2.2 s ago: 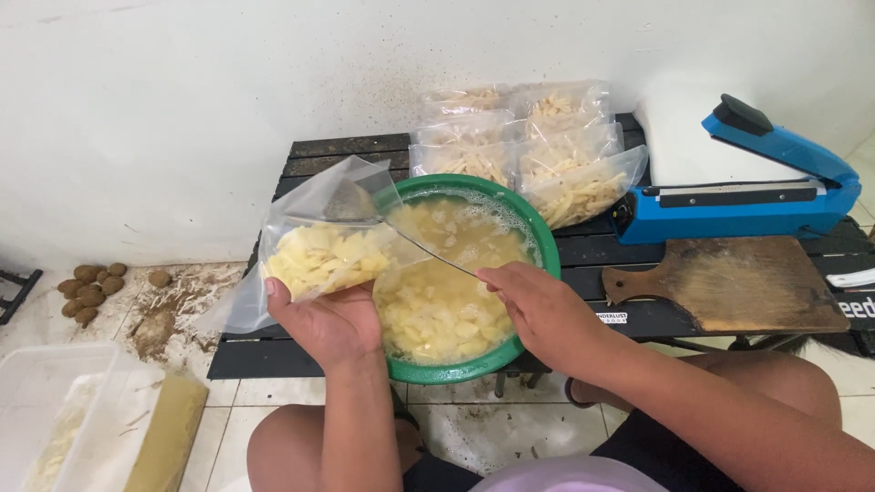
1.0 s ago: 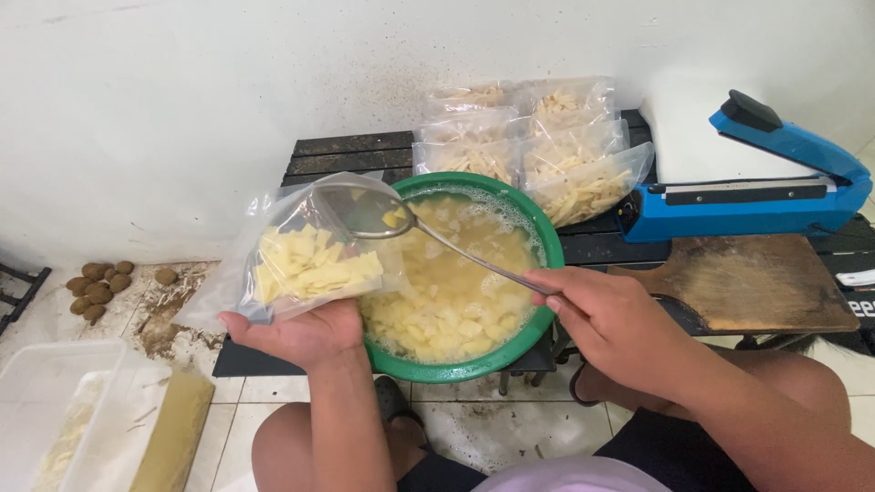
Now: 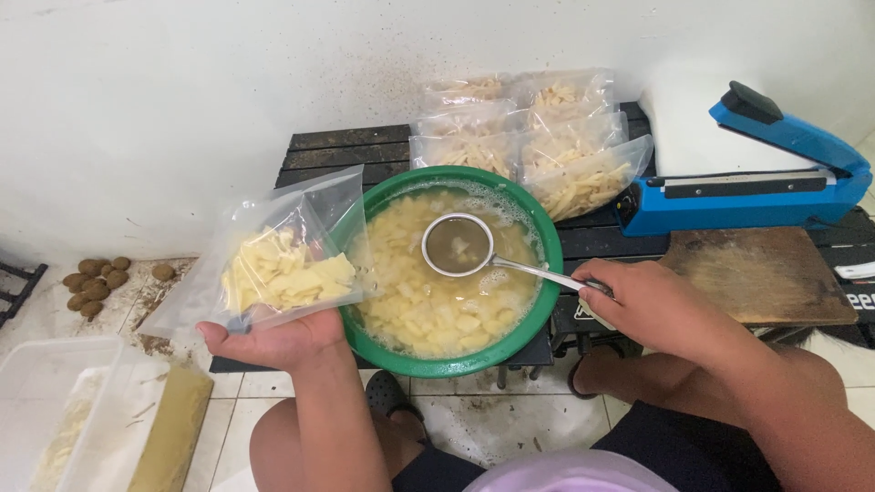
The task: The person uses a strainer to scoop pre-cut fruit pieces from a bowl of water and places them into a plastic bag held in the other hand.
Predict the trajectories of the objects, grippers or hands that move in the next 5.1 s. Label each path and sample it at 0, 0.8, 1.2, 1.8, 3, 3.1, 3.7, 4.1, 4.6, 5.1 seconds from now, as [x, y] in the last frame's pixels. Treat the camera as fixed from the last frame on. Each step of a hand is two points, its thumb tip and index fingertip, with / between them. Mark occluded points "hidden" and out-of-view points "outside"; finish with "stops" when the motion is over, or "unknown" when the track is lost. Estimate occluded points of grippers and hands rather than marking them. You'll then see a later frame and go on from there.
right hand: [583, 294]/[576, 281] [599, 295]/[589, 283] [597, 295]/[587, 284] [592, 304]/[585, 293] [579, 320]/[572, 295] [583, 318]/[575, 293] [585, 319]/[571, 294] [583, 323]/[566, 297] stops

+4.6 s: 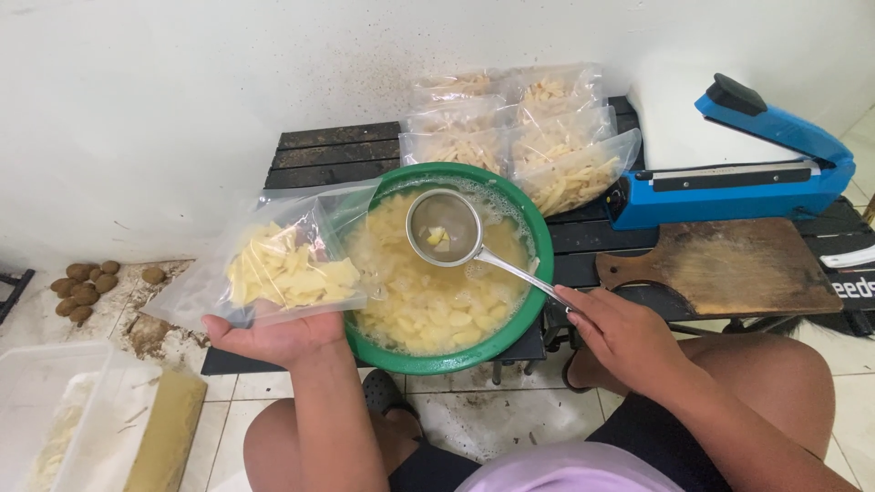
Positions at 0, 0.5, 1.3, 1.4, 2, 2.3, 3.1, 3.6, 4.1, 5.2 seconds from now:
clear plastic bag of yellow fruit pieces: [283, 260] [283, 260] [283, 260] [283, 260] [286, 259] [285, 260] [279, 249] [274, 255] [291, 259] [291, 290]
left hand: [198, 318]/[240, 237] [199, 323]/[240, 238] [196, 322]/[239, 238] [197, 320]/[239, 239] [201, 318]/[243, 238] [202, 321]/[241, 239] [223, 294]/[238, 227] [197, 305]/[225, 242] [218, 295]/[248, 234] [239, 279]/[274, 219]
right hand: [572, 313]/[556, 288] [571, 319]/[555, 293] [567, 324]/[554, 303] [568, 320]/[556, 299] [569, 322]/[556, 303] [570, 323]/[555, 302] [569, 325]/[556, 305] [569, 322]/[556, 303] [551, 314]/[540, 262] [303, 219]/[276, 231]

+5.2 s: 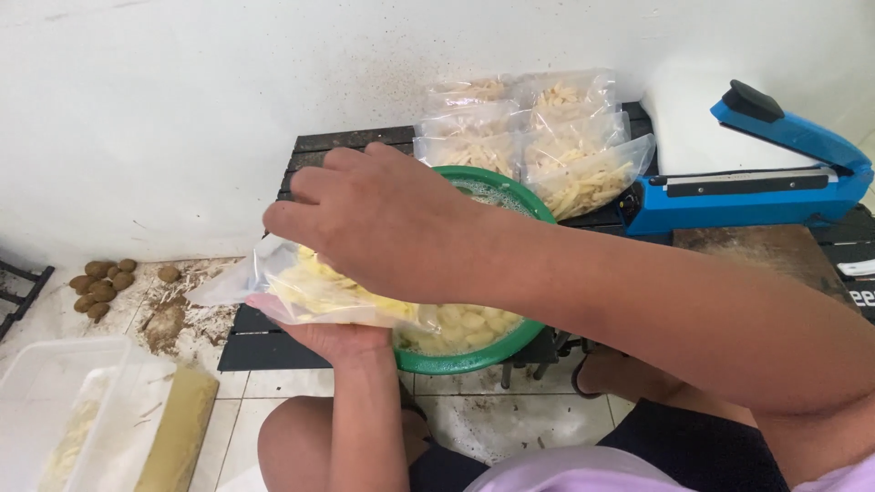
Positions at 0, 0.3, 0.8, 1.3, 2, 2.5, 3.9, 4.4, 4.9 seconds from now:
clear plastic bag of yellow fruit pieces: [312, 287] [318, 271] [306, 275] [326, 273] [283, 278] [277, 278] [280, 274] stops
metal mesh strainer: hidden hidden [445, 244] [445, 244] [445, 244] [487, 264] [495, 258] [494, 258] [501, 246]
left hand: [262, 276]/[295, 218] [250, 284]/[281, 224] [238, 293]/[270, 231] [246, 304]/[275, 239] [203, 323]/[237, 256] [195, 318]/[226, 256] [223, 305]/[242, 248] [209, 302]/[241, 252] [215, 300]/[242, 250]
right hand: [326, 217]/[300, 229] [342, 170]/[351, 210] [406, 256]/[388, 205] [370, 187]/[373, 209] [575, 333]/[571, 279] [586, 325]/[571, 307] [590, 324]/[583, 304] [588, 322]/[581, 301] [593, 317]/[586, 296]

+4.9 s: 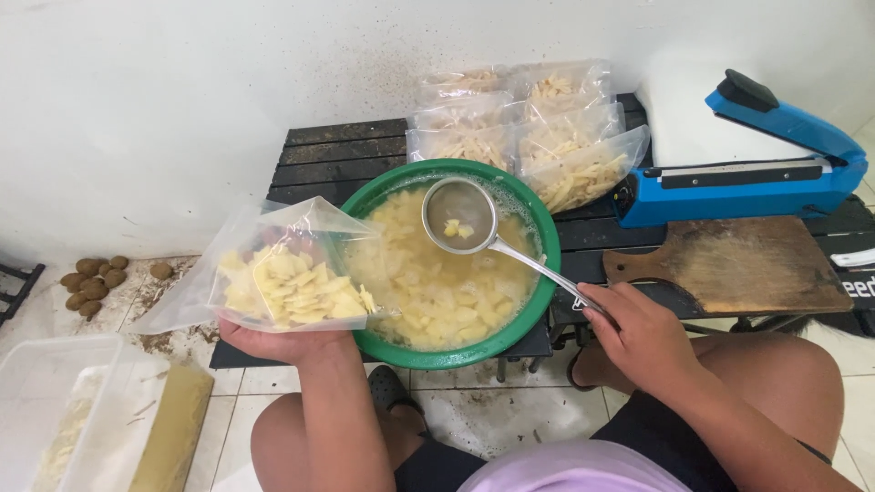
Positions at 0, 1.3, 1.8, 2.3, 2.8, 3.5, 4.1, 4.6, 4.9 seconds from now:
metal mesh strainer: [494, 241] [503, 229] [506, 231] [502, 239] [495, 247] [488, 251] [494, 243] [467, 247] [465, 240]
left hand: [202, 297]/[230, 246] [210, 293]/[228, 240] [214, 293]/[230, 239] [218, 298]/[234, 239] [223, 296]/[241, 239] [228, 301]/[244, 246] [233, 304]/[248, 252] [237, 303]/[249, 247] [228, 309]/[242, 265]
right hand: [587, 311]/[580, 290] [593, 303]/[588, 281] [598, 306]/[591, 285] [590, 309]/[582, 288] [588, 315]/[580, 293] [583, 318]/[576, 298] [591, 318]/[587, 294] [612, 322]/[606, 292] [613, 314]/[608, 286]

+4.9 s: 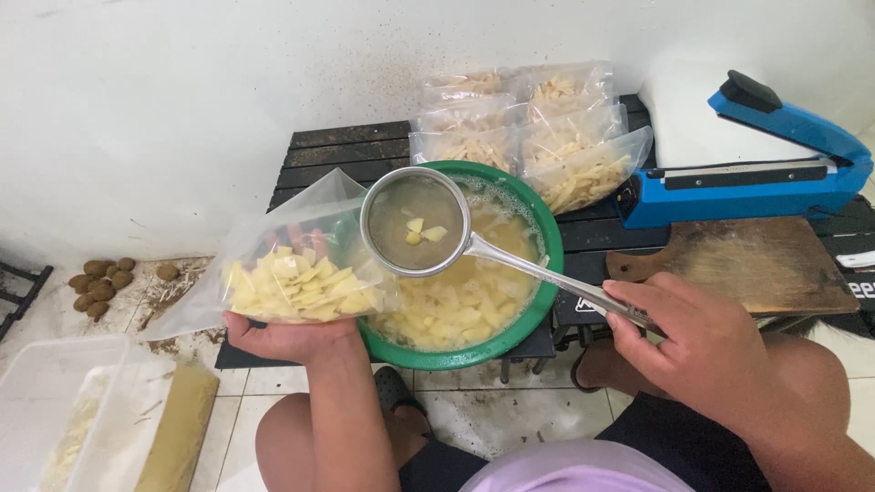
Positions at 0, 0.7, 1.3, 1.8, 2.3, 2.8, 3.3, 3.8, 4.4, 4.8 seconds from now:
clear plastic bag of yellow fruit pieces: [284, 267] [284, 268] [282, 267] [310, 267] [311, 260] [269, 265] stops
metal mesh strainer: [468, 242] [454, 250] [460, 234] [396, 238] [381, 227] [461, 208] [462, 256] [434, 264] [441, 285] [442, 288]
left hand: [234, 311]/[248, 267] [235, 309]/[248, 261] [226, 315]/[245, 259] [241, 298]/[260, 238] [237, 301]/[260, 245] [208, 323]/[225, 256] [202, 323]/[220, 258] [187, 323]/[215, 262] stops
right hand: [616, 315]/[611, 287] [606, 320]/[596, 296] [603, 311]/[596, 284] [543, 295]/[522, 278] [522, 279]/[493, 262] [599, 293]/[583, 261] [581, 312]/[558, 285] [541, 294]/[522, 286] [553, 302]/[532, 294] [553, 302]/[527, 295]

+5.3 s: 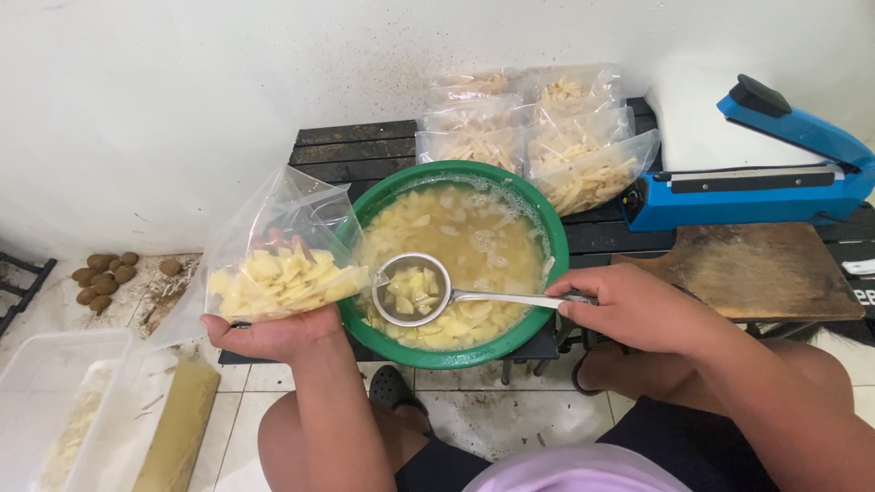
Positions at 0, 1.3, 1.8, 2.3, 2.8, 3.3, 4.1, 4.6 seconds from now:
metal mesh strainer: [451, 294] [485, 272] [493, 261] [483, 277] [491, 275] [491, 277] [503, 269] [504, 268]
left hand: [195, 314]/[224, 260] [213, 312]/[235, 247] [217, 310]/[236, 246] [215, 311]/[237, 249] [215, 311]/[236, 248] [218, 309]/[245, 243] [219, 310]/[242, 249] [221, 309]/[249, 245]
right hand: [570, 305]/[546, 302] [590, 313]/[599, 308] [592, 304]/[602, 299] [587, 312]/[594, 303] [598, 309]/[609, 303] [597, 306]/[613, 310] [613, 299]/[625, 304] [611, 298]/[624, 309]

